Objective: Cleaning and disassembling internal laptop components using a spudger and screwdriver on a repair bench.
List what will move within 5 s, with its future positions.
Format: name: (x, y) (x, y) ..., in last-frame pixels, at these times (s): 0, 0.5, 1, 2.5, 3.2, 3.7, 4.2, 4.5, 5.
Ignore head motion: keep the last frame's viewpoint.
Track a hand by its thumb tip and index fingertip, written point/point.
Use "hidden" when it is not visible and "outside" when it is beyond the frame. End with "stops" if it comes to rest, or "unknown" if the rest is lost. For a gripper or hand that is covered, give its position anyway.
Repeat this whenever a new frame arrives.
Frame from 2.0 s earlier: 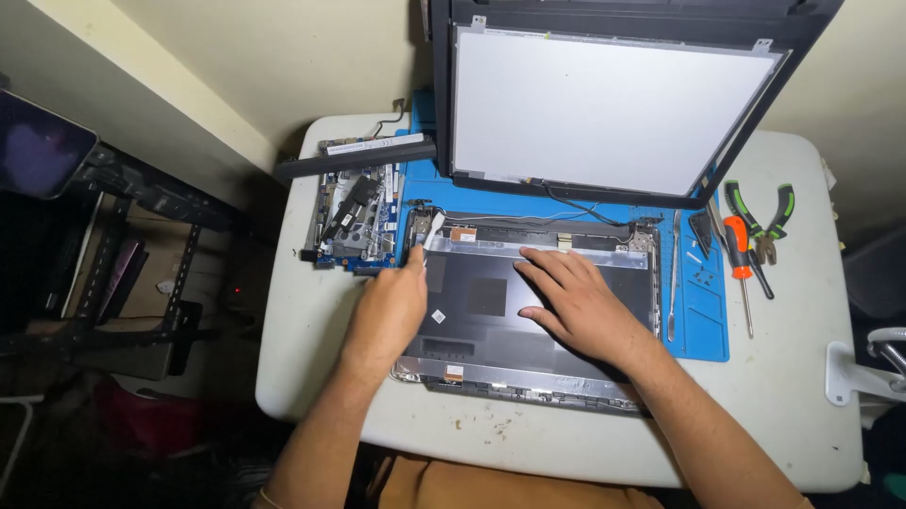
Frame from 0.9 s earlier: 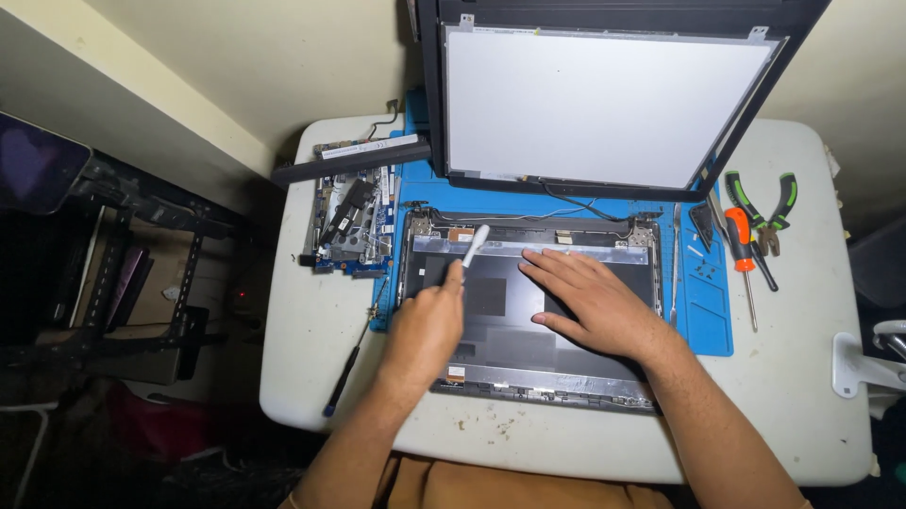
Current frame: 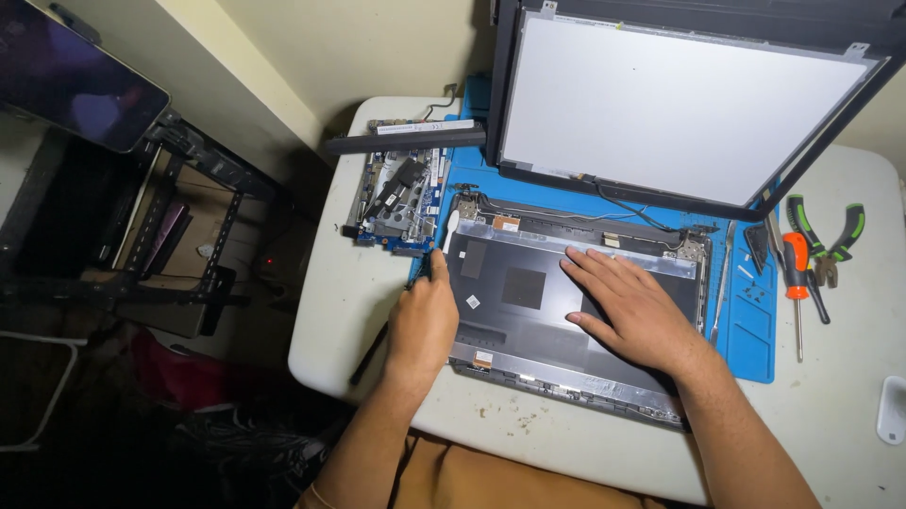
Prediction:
white toothbrush: (447, 238) (442, 255) (447, 260) (520, 332) (485, 284) (536, 283) (565, 278) (587, 316) (598, 353)
left hand: (436, 288)/(432, 260) (421, 306)/(423, 272) (424, 313)/(429, 276) (483, 379)/(501, 340) (434, 310)/(462, 284) (481, 306)/(527, 279) (516, 301)/(558, 293) (531, 314)/(569, 316) (543, 348)/(584, 352)
right hand: (567, 318)/(565, 268) (565, 318)/(564, 270) (566, 317)/(565, 269) (571, 315)/(563, 262) (595, 298)/(580, 264) (630, 284)/(606, 273) (648, 282)/(638, 268) stops

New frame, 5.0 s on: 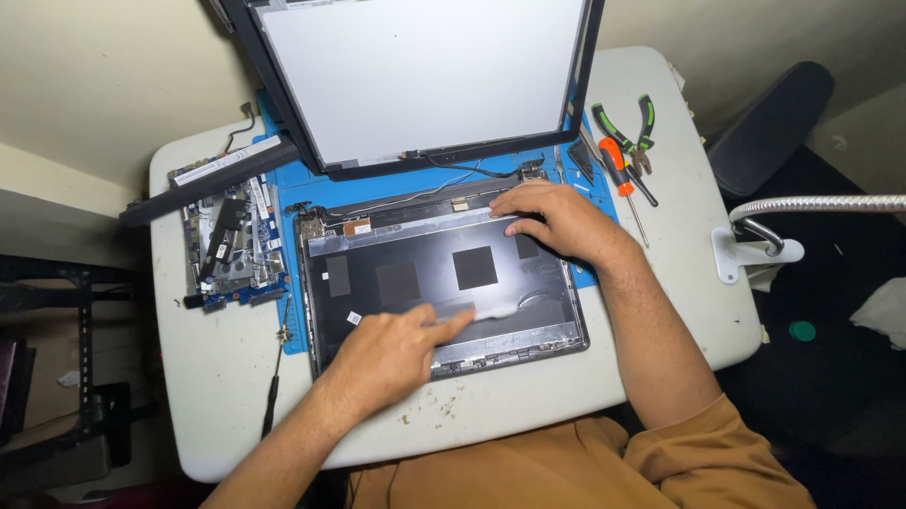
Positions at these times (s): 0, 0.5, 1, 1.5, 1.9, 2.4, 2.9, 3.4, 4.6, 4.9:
white toothbrush: (480, 315) (501, 315) (507, 231) (518, 219) (535, 234) (538, 238) (525, 200) (530, 193) (538, 252) (552, 301)
left hand: (427, 334)/(469, 319) (443, 334)/(485, 320) (459, 261)/(492, 240) (475, 244)/(508, 228) (488, 262)/(523, 239) (488, 256)/(526, 241) (476, 224)/(510, 207) (482, 220)/(514, 200) (487, 276)/(523, 258) (499, 316)/(540, 306)
right hand: (499, 231)/(493, 217) (502, 232)/(496, 217) (539, 191)/(536, 185) (539, 188)/(538, 183) (541, 189)/(540, 186) (542, 188)/(538, 185) (553, 183)/(541, 186) (555, 176)/(541, 181) (541, 198)/(541, 178) (541, 201)/(542, 179)

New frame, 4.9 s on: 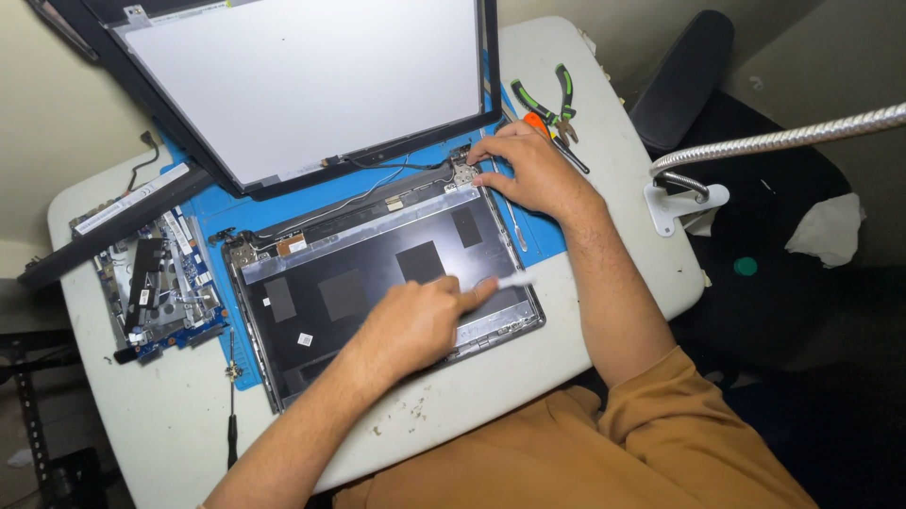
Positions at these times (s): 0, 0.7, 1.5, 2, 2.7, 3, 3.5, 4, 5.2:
white toothbrush: (503, 283) (504, 293) (434, 355) (365, 388) (257, 419) (280, 407) (260, 349) (260, 339) (254, 342)
left hand: (452, 307)/(492, 290) (451, 325)/(492, 300) (377, 392)/(425, 361) (299, 442)/(353, 387) (199, 502)/(241, 430) (246, 459)/(269, 413) (272, 429)/(254, 365) (284, 413)/(254, 355) (281, 411)/(250, 356)
right hand: (477, 184)/(475, 161) (477, 186)/(474, 161) (479, 183)/(474, 160) (437, 206)/(452, 194) (395, 338)/(349, 294) stops

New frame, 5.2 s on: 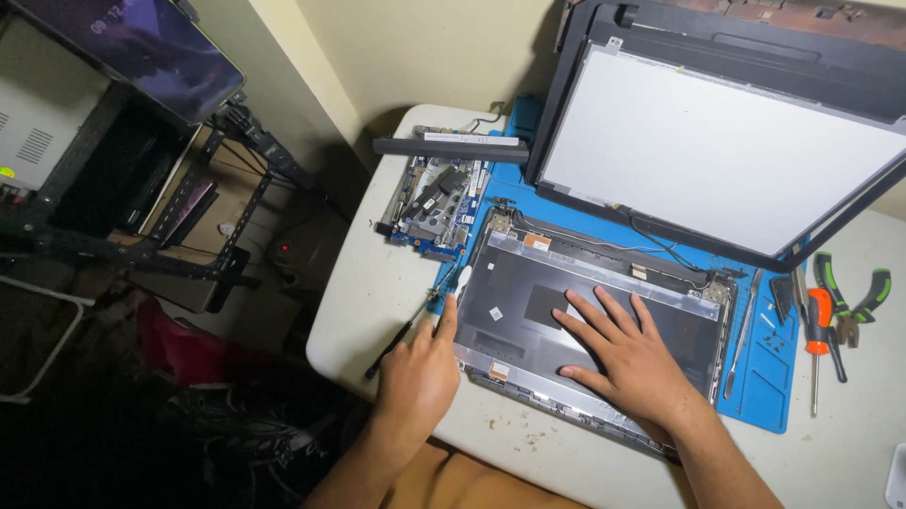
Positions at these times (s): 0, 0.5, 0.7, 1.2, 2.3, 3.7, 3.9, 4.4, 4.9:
white toothbrush: (459, 290) (458, 286) (468, 274) (469, 258) (531, 244) (501, 353) (534, 300) (534, 405) (549, 390)
left hand: (437, 351)/(449, 297) (429, 344)/(448, 291) (435, 331)/(459, 286) (431, 296)/(463, 263) (466, 354)/(462, 345) (428, 334)/(438, 326) (429, 334)/(439, 328) (428, 338)/(438, 331) (465, 374)/(476, 371)
right hand: (563, 371)/(554, 310) (563, 371)/(554, 310) (557, 371)/(554, 315) (558, 371)/(554, 314) (551, 270)/(548, 239) (527, 374)/(529, 365) (553, 323)/(556, 317) (562, 431)/(555, 409) (571, 410)/(573, 402)

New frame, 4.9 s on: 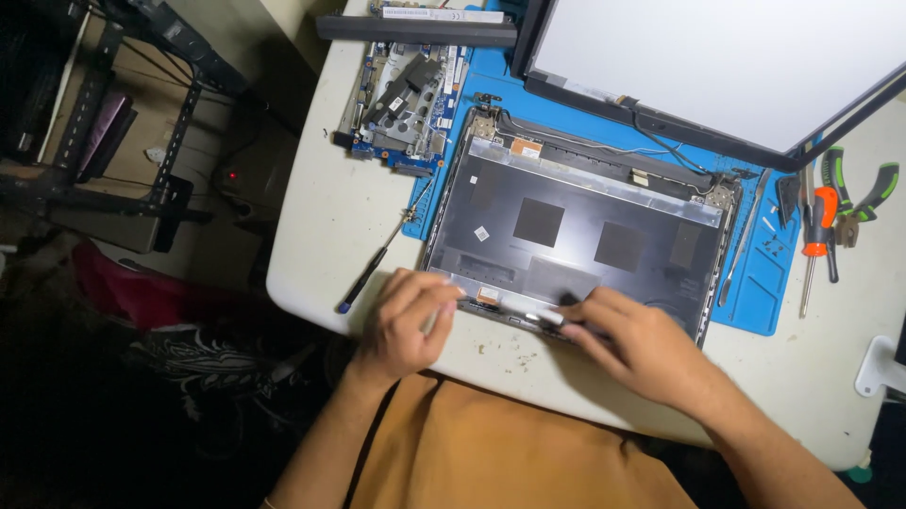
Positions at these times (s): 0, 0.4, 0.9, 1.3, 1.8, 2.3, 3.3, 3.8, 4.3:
white toothbrush: (542, 311) (559, 257) (550, 258) (550, 255) (550, 260) (550, 256) (467, 301) (487, 254) (546, 158)
left hand: (450, 300)/(463, 296) (474, 326)/(500, 311) (500, 330)/(490, 320) (493, 348)/(492, 330) (487, 315)/(500, 316) (504, 360)/(484, 351) (388, 266)/(411, 264) stops
right hand: (566, 330)/(568, 322) (585, 277)/(584, 269) (574, 278)/(572, 269) (573, 276)/(572, 265) (574, 279)/(574, 269) (577, 278)/(571, 263) (489, 317)/(500, 317) (516, 286)/(521, 278) (565, 188)/(571, 182)

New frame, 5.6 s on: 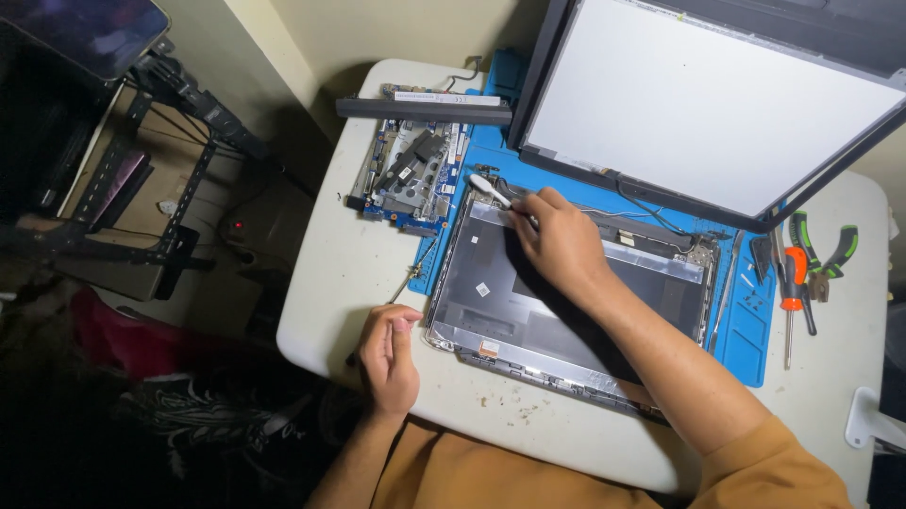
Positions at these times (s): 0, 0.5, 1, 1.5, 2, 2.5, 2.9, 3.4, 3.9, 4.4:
white toothbrush: (497, 195) (491, 189) (478, 242) (477, 272) (472, 299) (462, 318) (480, 280) (483, 289) (492, 264) (489, 252)
right hand: (512, 217)/(518, 215) (509, 211)/(512, 214) (499, 260)/(503, 261) (500, 291)/(499, 295) (500, 315)/(495, 316) (492, 333)/(492, 330) (505, 296)/(506, 299) (513, 305)/(508, 306) (515, 282)/(518, 286) (514, 264)/(519, 270)

